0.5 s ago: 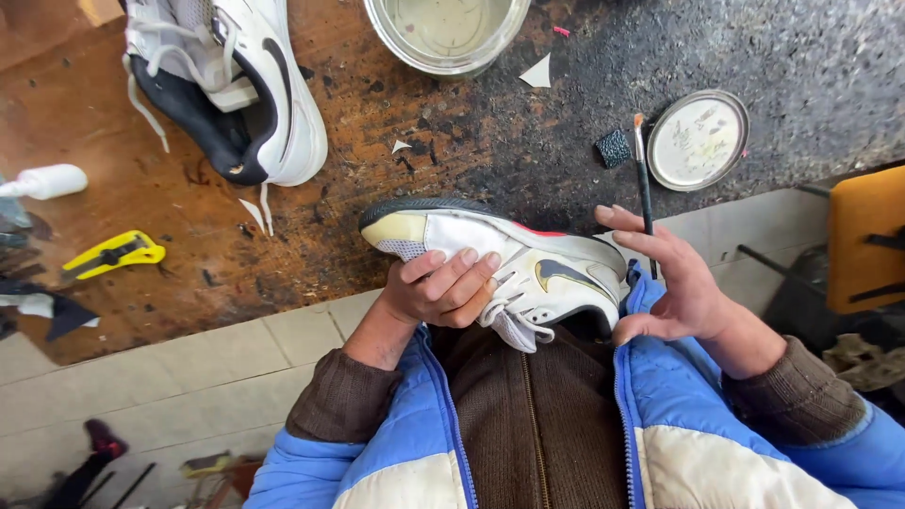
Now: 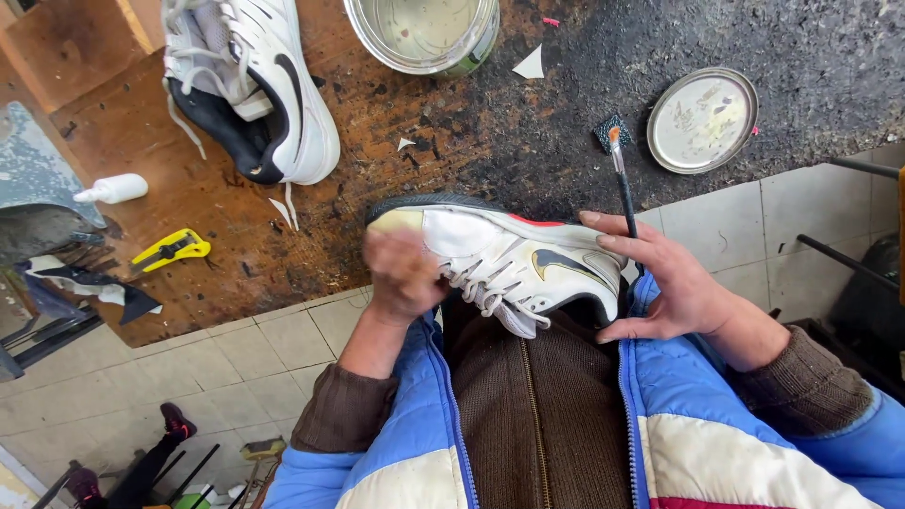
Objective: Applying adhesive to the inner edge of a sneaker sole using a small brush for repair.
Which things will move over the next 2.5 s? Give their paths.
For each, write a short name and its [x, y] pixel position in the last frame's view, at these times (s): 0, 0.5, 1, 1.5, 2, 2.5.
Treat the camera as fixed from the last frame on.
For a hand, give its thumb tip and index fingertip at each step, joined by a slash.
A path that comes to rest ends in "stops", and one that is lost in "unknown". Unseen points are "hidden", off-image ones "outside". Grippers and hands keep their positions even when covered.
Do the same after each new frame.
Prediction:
white sneaker with black swoosh and yellowed toe: [498, 260] [435, 302] [194, 345] [57, 160] [135, 110] [158, 139]
small black-handled brush: [625, 195] [620, 189] [379, 261] [359, 256] [600, 257] outside
left hand: [459, 266]/[434, 252] [351, 319]/[300, 231] [330, 413]/[159, 294] [146, 195]/[28, 153] [156, 151]/[110, 120] [505, 232]/[502, 172]
right hand: [593, 340]/[593, 239] [578, 362]/[583, 225] [382, 422]/[360, 244] [341, 330]/[305, 280] [573, 313]/[581, 259] outside

